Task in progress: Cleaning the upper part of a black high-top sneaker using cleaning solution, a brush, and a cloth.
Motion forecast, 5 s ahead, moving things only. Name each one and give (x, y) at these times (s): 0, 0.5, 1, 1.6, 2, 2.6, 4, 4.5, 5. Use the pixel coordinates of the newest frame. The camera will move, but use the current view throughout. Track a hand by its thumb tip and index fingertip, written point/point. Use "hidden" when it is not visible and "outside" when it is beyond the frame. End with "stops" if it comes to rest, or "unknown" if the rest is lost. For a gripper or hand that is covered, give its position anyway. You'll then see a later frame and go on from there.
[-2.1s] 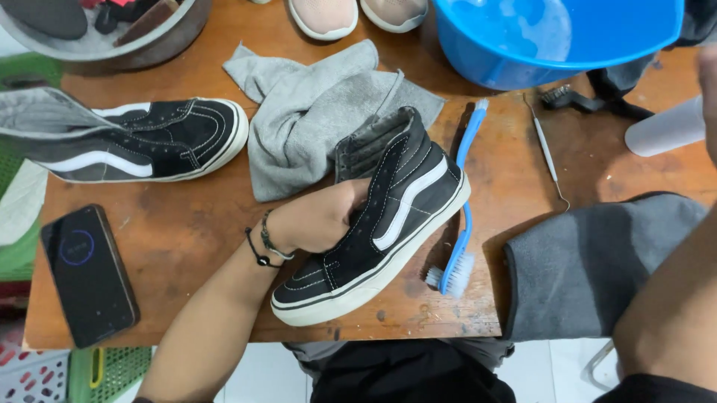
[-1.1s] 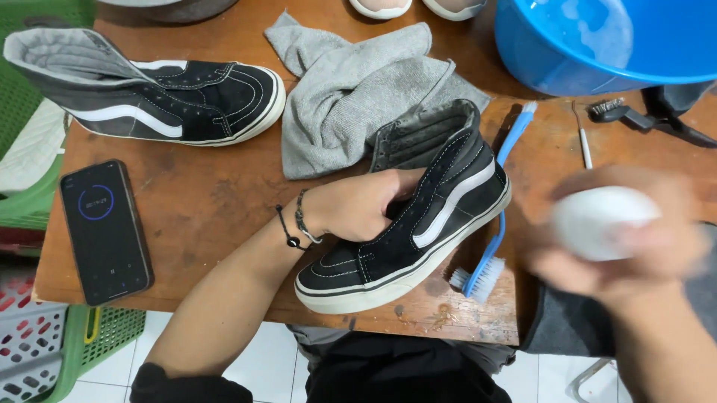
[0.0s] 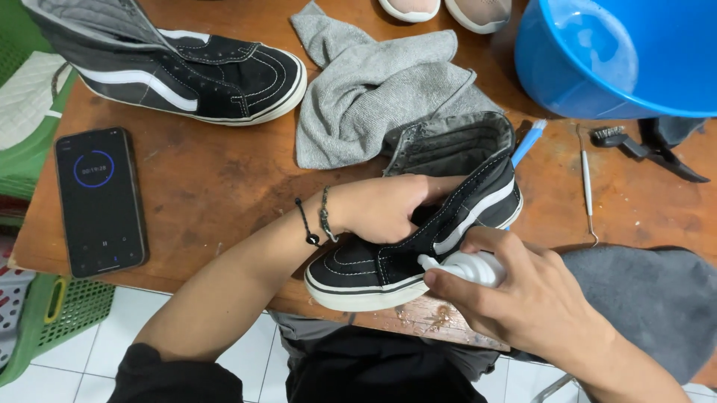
black high-top sneaker: (421, 233) (422, 231) (420, 236) (421, 234) (421, 232) (422, 233) (431, 228) stops
white foam pump bottle: (473, 272) (473, 271) (469, 275) (486, 257) (523, 234) (503, 248) hidden hidden outside
left hand: (445, 251)/(498, 194) (446, 246)/(487, 215) (444, 248)/(503, 190) (449, 255)/(502, 204) (450, 246)/(501, 177) (445, 248)/(467, 195) (440, 240)/(473, 185) (444, 239)/(475, 183) (443, 234)/(474, 176)
right hand: (452, 291)/(434, 270) (441, 287)/(439, 254) (452, 297)/(434, 253) (467, 284)/(464, 233) (482, 255)/(503, 211) (470, 260)/(470, 232) unknown

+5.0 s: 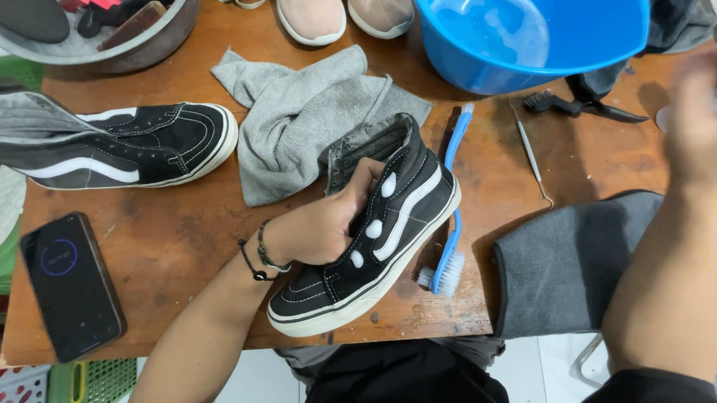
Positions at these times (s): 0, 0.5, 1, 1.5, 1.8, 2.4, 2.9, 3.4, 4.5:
blue double-ended brush: (456, 215) (457, 214) (463, 224) (502, 242) (471, 205) (486, 197) (469, 197) (456, 229) (517, 155)
left hand: (384, 239)/(399, 177) (384, 239)/(398, 184) (383, 242)/(400, 185) (387, 247)/(404, 188) (388, 248)/(402, 192) (381, 237)/(397, 160) (384, 244)/(394, 154) (401, 257)/(418, 216) (398, 258)/(430, 197)
right hand: (673, 99)/(696, 108) (465, 174)/(440, 160) (468, 194)/(454, 186) (504, 211)/(493, 202) (520, 171)/(508, 166) (513, 213)/(511, 215) (482, 204)/(467, 178) (457, 261)/(447, 233) (507, 165)/(507, 149)

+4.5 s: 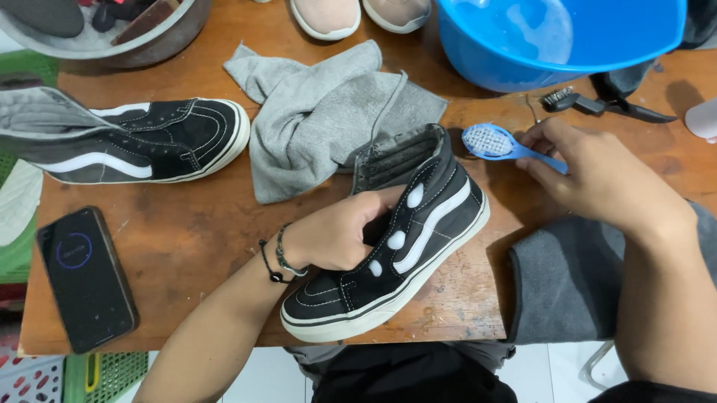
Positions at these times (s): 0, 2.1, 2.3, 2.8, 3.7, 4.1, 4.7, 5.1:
blue double-ended brush: (538, 157) (501, 163) stops
black long-handled brush: (607, 106) (625, 200) (528, 188) (635, 33) hidden hidden (514, 182) (483, 211)
left hand: (410, 261)/(444, 198) (409, 255)/(442, 205) (409, 258)/(444, 207) (409, 260)/(445, 216) (409, 267)/(439, 221) (407, 255)/(437, 210) (408, 255)/(436, 219) (409, 259)/(437, 213)
right hand: (524, 166)/(524, 148) (615, 210)/(584, 169) (526, 204)/(504, 196) (646, 42)/(625, 31) (565, 7)/outside unknown

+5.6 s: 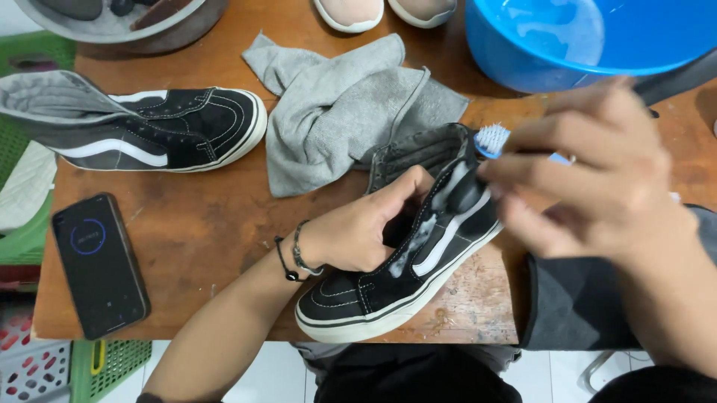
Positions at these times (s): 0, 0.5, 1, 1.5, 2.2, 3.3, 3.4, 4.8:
black long-handled brush: (571, 134) (584, 143) (592, 154) (576, 176) (595, 149) (569, 146) (589, 128) (551, 221)
left hand: (429, 261)/(439, 210) (426, 261)/(444, 207) (424, 260)/(444, 210) (426, 265)/(447, 214) (427, 265)/(448, 212) (425, 265)/(448, 183) stops
right hand: (495, 181)/(488, 171) (485, 220)/(476, 200) (485, 222)/(477, 197) (485, 236)/(473, 211) (486, 234)/(475, 205) (497, 201)/(487, 205) (499, 202)/(489, 201) (472, 272)/(454, 241)

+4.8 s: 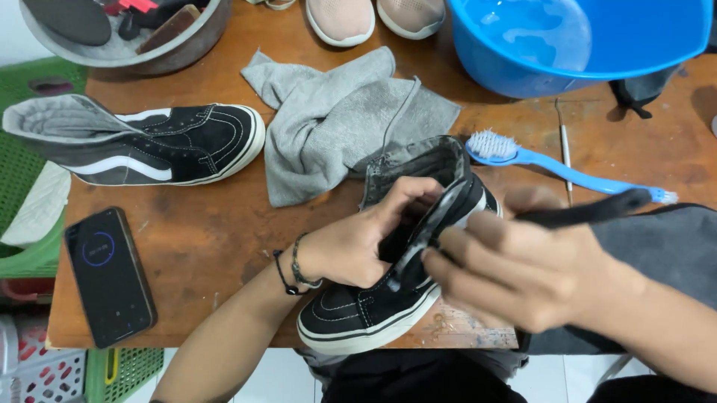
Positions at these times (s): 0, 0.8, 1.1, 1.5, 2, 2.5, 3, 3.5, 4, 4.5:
black long-handled brush: (532, 224) (514, 217) (512, 217) (513, 196) (545, 220) (553, 191) (575, 221) (541, 247) (541, 213) (514, 224)
left hand: (419, 277)/(441, 191) (425, 279)/(442, 188) (424, 281)/(442, 187) (423, 277)/(441, 186) (423, 273)/(439, 184) (403, 268)/(437, 187) (419, 276)/(442, 191) (426, 277)/(442, 187) (413, 267)/(437, 181) (422, 280)/(441, 186)
right hand: (457, 275)/(441, 245) (439, 283)/(430, 262) (440, 275)/(435, 258) (448, 265)/(439, 252) (449, 255)/(461, 246) (446, 257)/(445, 238) (460, 255)/(457, 234) (438, 279)/(446, 247) (444, 259)/(445, 238) (437, 281)/(429, 262)

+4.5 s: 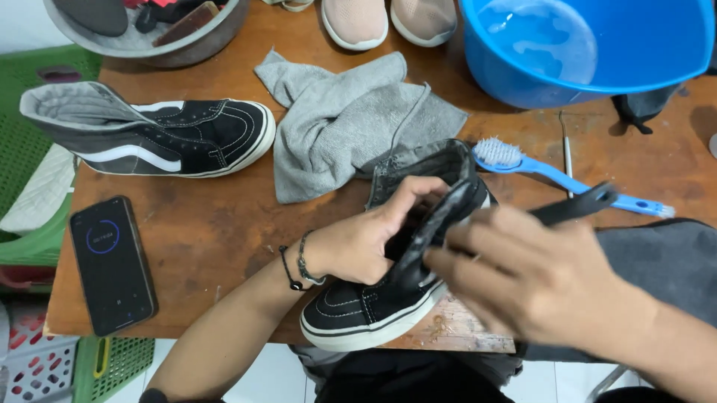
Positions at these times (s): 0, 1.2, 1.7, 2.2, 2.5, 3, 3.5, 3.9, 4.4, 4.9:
black long-handled brush: (521, 226) (508, 247) (494, 277) (514, 263) (519, 252) (499, 251) (513, 277) (510, 253) (529, 263) (534, 235)
right hand: (444, 279)/(436, 260) (428, 305)/(423, 285) (423, 315)/(418, 296) (431, 300)/(417, 280) (433, 298)/(419, 279) (423, 312)/(412, 295) (439, 304)/(428, 283) (439, 298)/(430, 286) (445, 292)/(438, 273) (459, 286)/(449, 263)

